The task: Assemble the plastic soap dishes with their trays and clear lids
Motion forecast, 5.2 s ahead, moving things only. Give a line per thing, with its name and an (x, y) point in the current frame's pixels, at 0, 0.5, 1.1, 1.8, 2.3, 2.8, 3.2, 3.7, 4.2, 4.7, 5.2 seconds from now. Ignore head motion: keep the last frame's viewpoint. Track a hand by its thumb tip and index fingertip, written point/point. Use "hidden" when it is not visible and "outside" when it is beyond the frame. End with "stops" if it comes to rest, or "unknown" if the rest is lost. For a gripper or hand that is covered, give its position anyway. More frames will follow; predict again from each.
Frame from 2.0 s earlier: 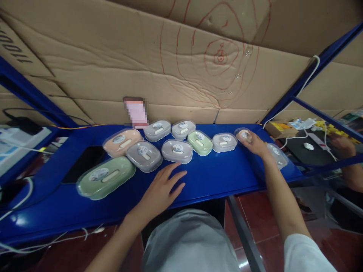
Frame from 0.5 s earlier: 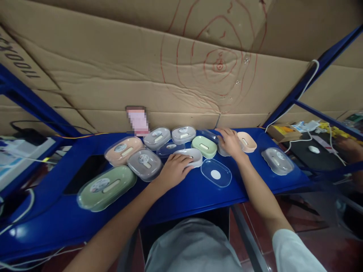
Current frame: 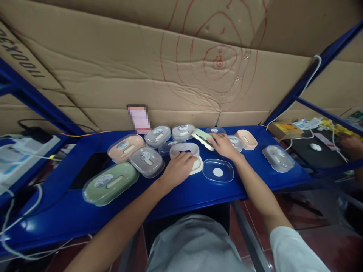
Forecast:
green soap dish body: (204, 137) (203, 135) (203, 135) (203, 135) (203, 135) (199, 135) (206, 136) (215, 138) stops
gray soap dish body: (234, 144) (229, 139) (226, 136) (214, 126) stops
pink soap dish body: (246, 139) (246, 139) (246, 139) (246, 133) (212, 130) (250, 138) stops
cream soap dish tray: hidden hidden (225, 144) (234, 157) stops
clear lid with sticker: (218, 171) (218, 171) (218, 171) (218, 171) (213, 165) (210, 162) stops
clear lid with sticker: (234, 141) (230, 136) (226, 132) (229, 131) stops
left hand: (192, 162)/(196, 160) (187, 168)/(196, 165) (189, 167)/(196, 165) (198, 170)/(203, 163) (205, 175)/(207, 174) (199, 169)/(208, 163) (181, 152)/(185, 145) (182, 151)/(184, 145) (183, 152)/(185, 146) (164, 139)/(161, 133) (160, 133)/(157, 127)

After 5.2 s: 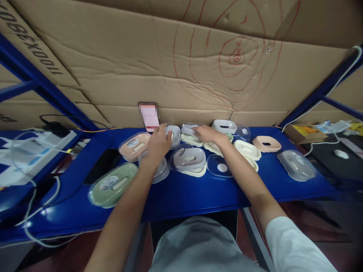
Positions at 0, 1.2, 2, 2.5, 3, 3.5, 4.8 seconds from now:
gray soap dish body: (155, 167) (155, 167) (155, 167) (155, 167) (154, 165) (178, 188) (175, 186)
gray soap dish body: (172, 136) (174, 134) (204, 123) (205, 130) stops
gray soap dish body: (191, 131) (202, 140) (202, 140) (202, 140) (202, 140) (202, 140) hidden
gray soap dish body: (189, 159) (189, 159) (190, 176) (193, 159) (191, 148) stops
cream soap dish tray: (196, 171) (196, 171) (203, 188) hidden hidden hidden hidden
cream soap dish tray: (250, 164) (250, 164) (250, 164) (250, 164) (258, 167) (252, 164) (252, 164)
cream soap dish tray: hidden (175, 139) (169, 146) stops
cream soap dish tray: (191, 140) (200, 145) (200, 145) (200, 145) (200, 145) hidden hidden
clear lid with sticker: (169, 130) (169, 116) (174, 129) stops
clear lid with sticker: (153, 158) (153, 158) (153, 158) (153, 158) (154, 161) (178, 185) (186, 141)
left hand: (170, 132)/(167, 125) (163, 127)/(166, 121) (196, 195)/(203, 178) (195, 168)/(197, 163) (172, 173)/(168, 157) (174, 204)/(170, 187) (179, 198)/(177, 183)
right hand: (194, 134)/(191, 132) (178, 135)/(179, 134) (206, 118)/(201, 112) (223, 172)/(218, 161) (246, 174)/(251, 160) (195, 208)/(187, 186) (184, 199)/(175, 190)

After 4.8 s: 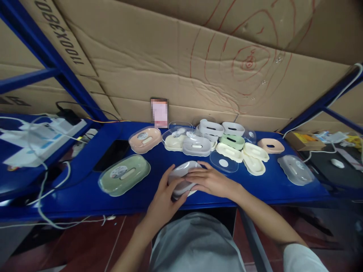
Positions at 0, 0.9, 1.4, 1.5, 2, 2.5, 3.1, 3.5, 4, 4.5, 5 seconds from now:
green soap dish body: (125, 175) (125, 175) (125, 175) (113, 175) (177, 184) (186, 179) (203, 129) (240, 123) stops
gray soap dish body: (185, 178) (215, 125) stops
gray soap dish body: (296, 169) (296, 169) (296, 169) (296, 169) (296, 169) (296, 169) (296, 169) (296, 169) (294, 165) (204, 131) (192, 122)
cream soap dish tray: (190, 191) (192, 118) (189, 130) stops
cream soap dish tray: hidden hidden hidden hidden hidden hidden (186, 177) (184, 122) (187, 119) (166, 134) (166, 134)
clear lid with sticker: (121, 172) (121, 172) (121, 172) (131, 173) (173, 181) (199, 122) hidden hidden hidden hidden hidden
clear lid with sticker: (296, 165) (296, 165) (296, 165) (296, 165) (296, 165) (296, 165) (296, 165) (296, 165) (294, 162) (219, 118) (198, 123)
left hand: (185, 191)/(184, 177) (186, 125)/(186, 126) (176, 136)/(179, 126) (159, 149)/(154, 133) (178, 195)/(174, 167) (184, 193)/(188, 178) (184, 190)/(184, 178) (179, 134)/(179, 130) (181, 127)/(182, 119) (198, 135)/(190, 117) (187, 125)/(178, 113)
right hand: (191, 192)/(182, 182) (265, 141)/(260, 135) (267, 143)/(264, 138) (265, 144)/(258, 136) (185, 201)/(174, 182) (201, 136)/(196, 125) (207, 146)/(201, 138) (242, 132)/(237, 124) (286, 167)/(295, 156) (213, 127)/(210, 110) (197, 132)/(190, 126)

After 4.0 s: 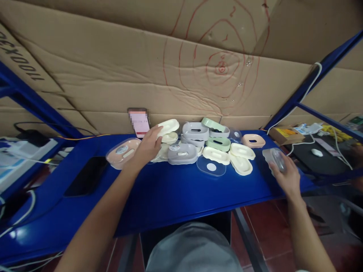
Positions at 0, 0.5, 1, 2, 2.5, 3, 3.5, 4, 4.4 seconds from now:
pink soap dish body: (123, 153) (123, 153) (123, 153) (123, 153) (123, 153) (127, 151) (130, 183) (165, 194) (173, 189)
gray soap dish body: (183, 154) (183, 154) (183, 154) (183, 154) (178, 164) stops
gray soap dish body: (276, 161) (180, 140) (168, 131) (198, 123) stops
cream soap dish tray: (167, 127) (145, 146) stops
cream soap dish tray: hidden hidden (170, 140) (166, 129) (111, 148) stops
cream soap dish tray: hidden hidden hidden hidden hidden hidden hidden (171, 205) (183, 203)
clear lid with sticker: (177, 148) (177, 148) (177, 148) (177, 148) (172, 160) (168, 169) hidden hidden hidden
clear lid with sticker: (277, 158) (196, 124) (175, 132) stops
clear lid with sticker: (122, 150) (122, 150) (122, 150) (122, 150) (122, 150) (125, 149) (126, 180) (171, 167) (180, 158)
left hand: (163, 136)/(164, 128) (176, 143)/(169, 126) (165, 135)/(157, 122) (150, 128)/(151, 123) (176, 188)/(175, 168) (133, 159)/(126, 148) (127, 200)/(121, 182) (158, 212)/(155, 190) (174, 200)/(180, 192)
right hand: (271, 163)/(277, 152) (192, 133)/(188, 117) (176, 140)/(169, 135) (174, 134)/(165, 129) (170, 133)/(164, 123) (168, 184)/(161, 176) (165, 191)/(154, 177) (180, 184)/(170, 173) (197, 167)/(191, 158)

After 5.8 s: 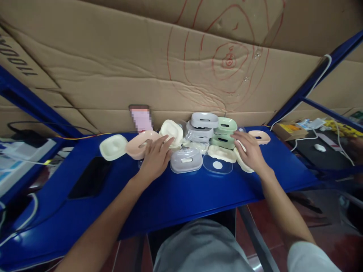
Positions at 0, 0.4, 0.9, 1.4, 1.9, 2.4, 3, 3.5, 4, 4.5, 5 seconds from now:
gray soap dish body: (187, 160) (190, 162) (189, 160) (188, 160) (188, 158) (187, 161) (182, 197) (176, 199) (173, 203) (172, 201) (141, 191)
cream soap dish tray: hidden hidden hidden hidden (187, 184) (187, 205) (182, 199) (176, 200) (173, 203) hidden hidden
clear lid with sticker: (185, 156) (188, 157) (189, 155) (188, 154) (189, 152) (190, 150) (190, 150) (187, 162) (183, 174) (172, 200) (140, 189)
left hand: (171, 152)/(174, 140) (184, 159)/(186, 154) (187, 170)/(193, 169) (188, 169)/(193, 165) (188, 166)/(192, 165) (181, 220)/(184, 209) (177, 214)/(178, 206) (172, 215)/(172, 212) (166, 221)/(162, 205) (167, 218)/(163, 195) (141, 210)/(125, 191)
right hand: (233, 145)/(227, 137) (225, 183)/(219, 172) (198, 185)/(193, 173) (197, 189)/(191, 177) (192, 200)/(184, 195) (198, 176)/(193, 166) (199, 209)/(186, 206) (195, 171)/(187, 165) (190, 186)/(183, 174) (189, 212)/(172, 213) (214, 182)/(209, 171)

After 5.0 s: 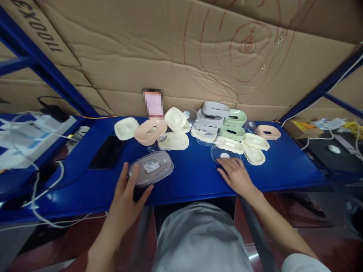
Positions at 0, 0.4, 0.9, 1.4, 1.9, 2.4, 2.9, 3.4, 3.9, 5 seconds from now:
green soap dish body: (232, 132) (232, 132) (232, 132) (231, 132) (219, 166) (205, 174) (205, 178) (204, 178) (209, 177) (297, 160)
cream soap dish tray: (230, 144) (227, 146) (217, 163) (208, 170) (207, 178) (204, 175) (205, 178) hidden hidden hidden
clear lid with sticker: (225, 156) (214, 164) (191, 171) (185, 144) (183, 150) stops
clear lid with sticker: (205, 140) (205, 140) (205, 140) (205, 140) (205, 140) (205, 140) (213, 153) (204, 175) (208, 174) (297, 156)
left hand: (151, 185)/(138, 165) (206, 191)/(210, 176) (180, 180)/(181, 172) (192, 171)/(197, 158) (202, 186)/(203, 166) (200, 191)/(204, 178) (198, 190)/(199, 172) (196, 189)/(198, 172) (198, 190)/(200, 170) (167, 148)/(169, 133)
right hand: (220, 168)/(215, 158) (228, 159)/(226, 150) (221, 177)/(215, 171) (235, 143)/(233, 134) (229, 180)/(222, 172) (218, 175)/(211, 167) (221, 165)/(219, 151) (211, 195)/(204, 180) (215, 193)/(212, 178) (196, 167)/(185, 155)

